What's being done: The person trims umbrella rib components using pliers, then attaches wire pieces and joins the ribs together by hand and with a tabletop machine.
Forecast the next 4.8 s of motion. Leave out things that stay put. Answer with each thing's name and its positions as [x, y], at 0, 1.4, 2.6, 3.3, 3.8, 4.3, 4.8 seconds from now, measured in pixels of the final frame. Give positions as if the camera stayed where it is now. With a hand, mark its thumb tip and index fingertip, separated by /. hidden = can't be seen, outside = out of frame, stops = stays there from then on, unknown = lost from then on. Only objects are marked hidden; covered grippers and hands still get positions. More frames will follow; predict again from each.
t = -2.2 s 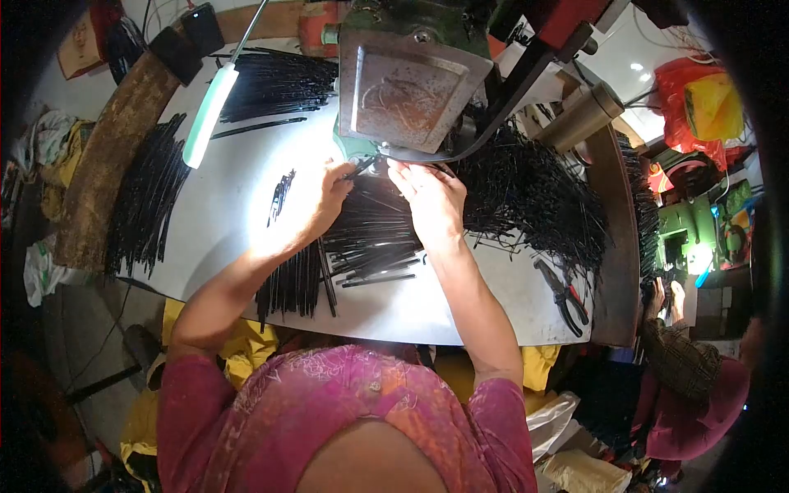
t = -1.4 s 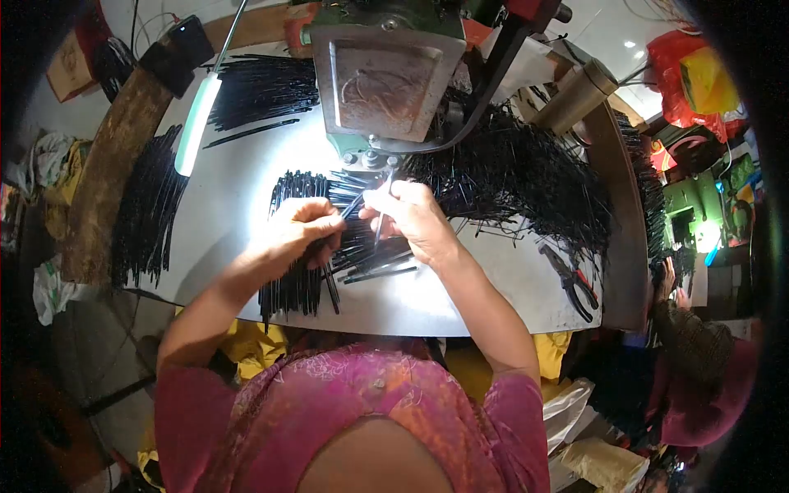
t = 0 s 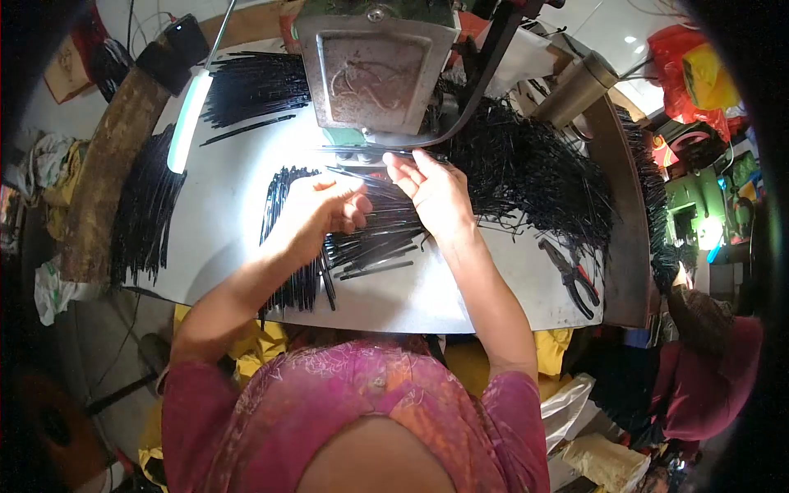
black umbrella rib assembly: [364, 175] [380, 155] [390, 176] [325, 217] stops
left hand: [358, 189]/[363, 186] [342, 146]/[340, 149] [348, 181]/[346, 191] [348, 179]/[355, 152] [350, 179]/[356, 163] [350, 174]/[360, 152] [353, 176]/[358, 157]
right hand: [420, 153]/[407, 151] [428, 157]/[411, 162] [407, 198]/[408, 188] [380, 158]/[373, 161] stops

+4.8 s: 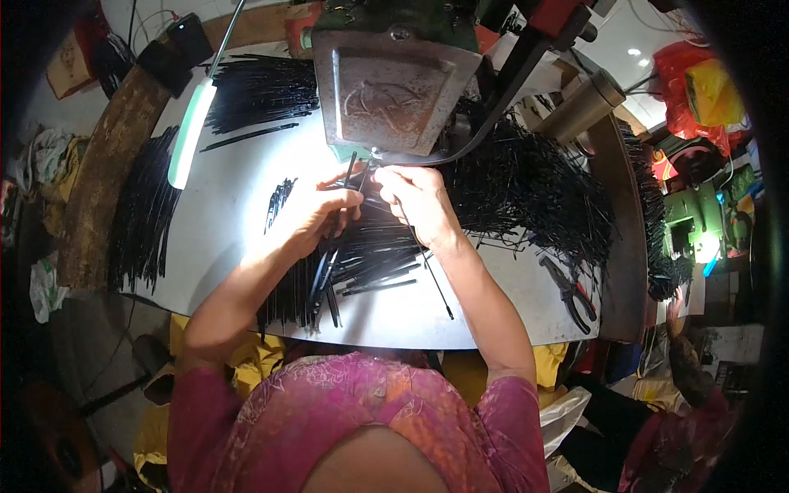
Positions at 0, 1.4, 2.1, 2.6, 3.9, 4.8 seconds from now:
black umbrella rib assembly: [333, 234] [338, 231] [320, 224] [187, 204] stops
thin black wire rod: [420, 249] hidden [318, 243] hidden hidden hidden
hooked black wire piece: hidden hidden hidden [444, 242] [434, 202] [435, 221]
left hand: [360, 194]/[364, 172] [366, 184]/[349, 179] [358, 178]/[344, 176] [259, 205]/[262, 189] [371, 221]/[365, 223] [388, 232]/[384, 226]

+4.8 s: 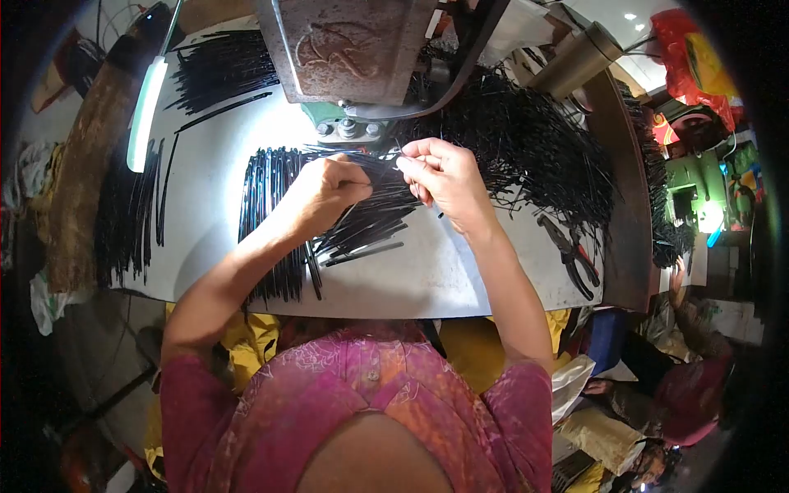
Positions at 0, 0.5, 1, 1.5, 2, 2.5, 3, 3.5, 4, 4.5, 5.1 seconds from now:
short black rib strut: [357, 169] [316, 186] [284, 172] [292, 158] [310, 149] [311, 150] [312, 147] [310, 148] [315, 148] [315, 143] [358, 185]
hooked black wire piece: [419, 180] [418, 180] [417, 156] [404, 128] [404, 126] [399, 126] [397, 124] [397, 125] [400, 125] [401, 126] [392, 174]
left hand: [368, 194]/[364, 189] [315, 162]/[314, 179] [295, 162]/[299, 165] [304, 151]/[311, 138] [315, 153]/[319, 138] [313, 156]/[316, 144] [309, 150]/[311, 136] [310, 148]/[312, 133] [307, 150]/[311, 133] [302, 150]/[312, 137] [356, 181]/[357, 186]
right hand: [401, 161]/[401, 158] [401, 155]/[398, 160] [404, 142]/[403, 146] [391, 125]/[388, 122] [393, 124]/[391, 122] [392, 124]/[390, 122] [390, 122]/[384, 118] [390, 123]/[385, 119] [392, 123]/[385, 120] [391, 123]/[386, 120] [394, 154]/[396, 148]

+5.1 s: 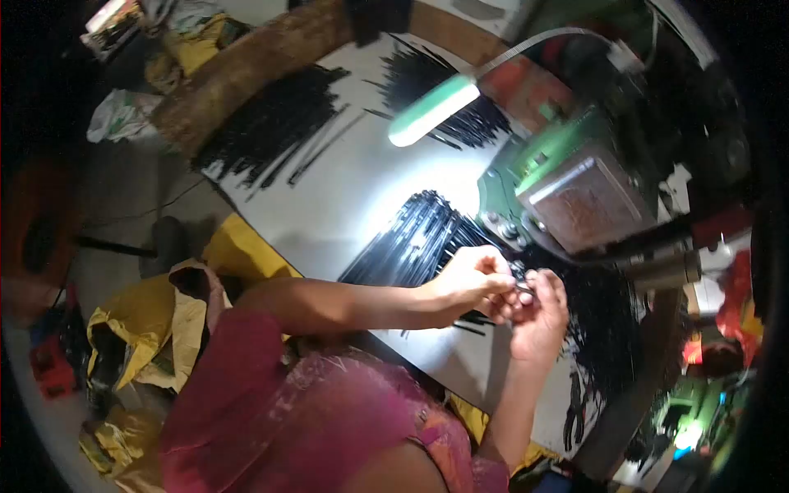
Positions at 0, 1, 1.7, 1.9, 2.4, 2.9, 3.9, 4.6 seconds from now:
short black rib strut: [508, 281] [509, 296] [514, 272] [513, 271] [512, 270] [513, 258] hidden hidden
hooked black wire piece: [530, 288] [514, 295] [518, 272] [518, 270] [516, 269] [516, 260] hidden hidden
long black umbrella rib: hidden [407, 217] [460, 243] [460, 241] [459, 239] [461, 274] [516, 223] [511, 221]
left hand: [516, 280]/[510, 282] [419, 198]/[412, 199] [490, 228]/[504, 217] [491, 229]/[505, 218] [485, 229]/[502, 219] [484, 266]/[470, 277] [503, 206]/[498, 214] [496, 205]/[498, 214]
right hand: [541, 277]/[543, 273] [521, 271]/[511, 285] [525, 242]/[516, 258] [522, 241]/[515, 256] [520, 239]/[511, 254] [513, 239]/[504, 247] [546, 251]/[537, 243] [545, 253]/[536, 244]

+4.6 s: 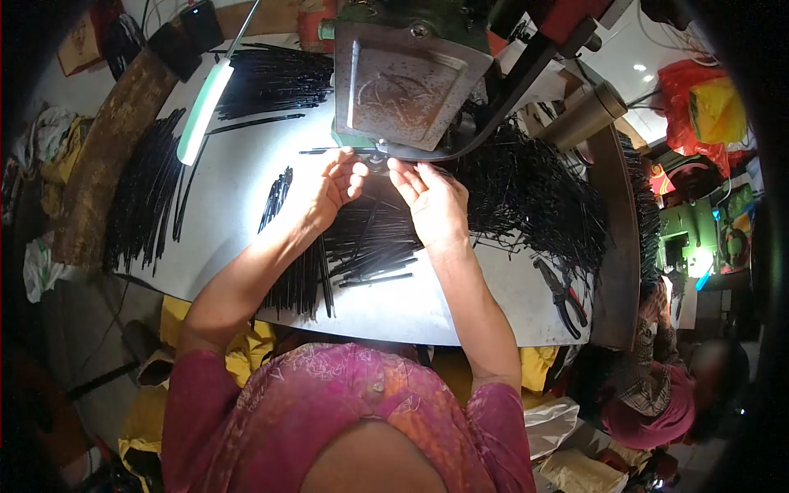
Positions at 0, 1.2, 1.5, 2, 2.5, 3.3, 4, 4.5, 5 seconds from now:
long black umbrella rib: [370, 154] [371, 160] [375, 160] [346, 200] [335, 218] [333, 229] [337, 229] [338, 227] [334, 223]
thin black wire rod: hidden hidden hidden hidden hidden [431, 243] [427, 242] [423, 243] [398, 247]
left hand: [344, 149]/[353, 156] [344, 150]/[355, 157] [348, 155]/[356, 159] [312, 149]/[330, 152] [359, 182]/[358, 182] [360, 193]/[367, 161] [365, 191]/[370, 155] [367, 191]/[369, 155] [366, 182]/[357, 182]
right hand: [425, 164]/[412, 160] [422, 163]/[410, 158] [425, 166]/[413, 163] [519, 238]/[519, 231] [475, 235]/[480, 230] [388, 168]/[386, 176] [386, 164]/[385, 169] [385, 163]/[385, 170] [383, 171]/[379, 179]

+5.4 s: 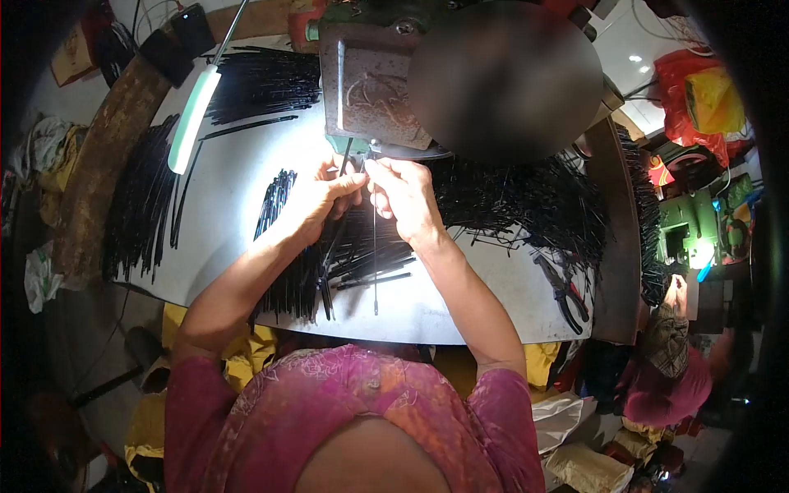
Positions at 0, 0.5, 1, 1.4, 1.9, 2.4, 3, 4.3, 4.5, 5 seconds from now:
long black umbrella rib: [333, 222] [323, 218] [323, 217] [328, 208] [323, 205] [316, 222] [240, 210] [189, 233] stops
thin black wire rod: [375, 240] [352, 240] [328, 231] hidden hidden hidden hidden hidden hidden hidden
left hand: [366, 175]/[354, 176] [362, 168]/[351, 169] [360, 172]/[348, 169] [356, 167]/[346, 177] [353, 160]/[343, 173] [345, 186]/[329, 198] [259, 176]/[250, 185] [292, 209]/[288, 194] [362, 223]/[348, 215] [362, 219]/[354, 212]
right hand: [370, 165]/[369, 177] [366, 161]/[365, 174] [411, 179]/[408, 187] [567, 158]/[573, 159] [538, 164]/[551, 161] [545, 212]/[553, 203] [588, 253]/[591, 240] [490, 235]/[487, 225] [487, 228]/[487, 221] [454, 215]/[452, 206]

